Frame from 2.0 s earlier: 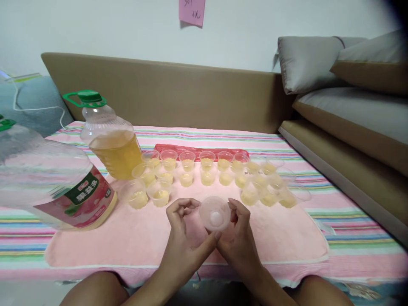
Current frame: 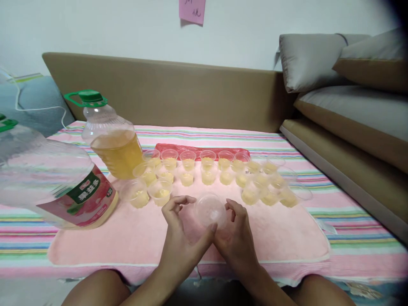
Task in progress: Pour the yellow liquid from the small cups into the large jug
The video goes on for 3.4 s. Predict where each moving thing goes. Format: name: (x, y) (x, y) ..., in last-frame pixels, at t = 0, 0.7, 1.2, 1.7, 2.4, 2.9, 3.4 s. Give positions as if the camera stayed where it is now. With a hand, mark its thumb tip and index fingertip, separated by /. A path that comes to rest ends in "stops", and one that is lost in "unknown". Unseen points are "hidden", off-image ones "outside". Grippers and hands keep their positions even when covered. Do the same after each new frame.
stack of clear plastic cups: (219, 218) (222, 220) (385, 185) (345, 191) (330, 195) (333, 196) (336, 197)
single clear plastic cup: (209, 210) (185, 193) (210, 205) (225, 193) (224, 196) (219, 205) (216, 202)
left hand: (209, 220)/(186, 201) (181, 202)/(151, 192) (211, 212)/(193, 196) (229, 195)/(212, 180) (231, 198)/(216, 182) (222, 209)/(206, 191) (217, 208)/(201, 191)
right hand: (217, 222)/(228, 202) (221, 229)/(240, 202) (357, 181)/outside (324, 190)/(367, 197) (314, 194)/(351, 198) unknown

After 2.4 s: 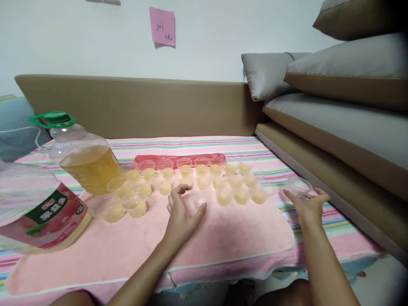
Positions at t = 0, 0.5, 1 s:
single clear plastic cup: (194, 202) (190, 211) (187, 209)
left hand: (202, 203)/(188, 189) (192, 215)/(177, 200) (188, 215)/(173, 200)

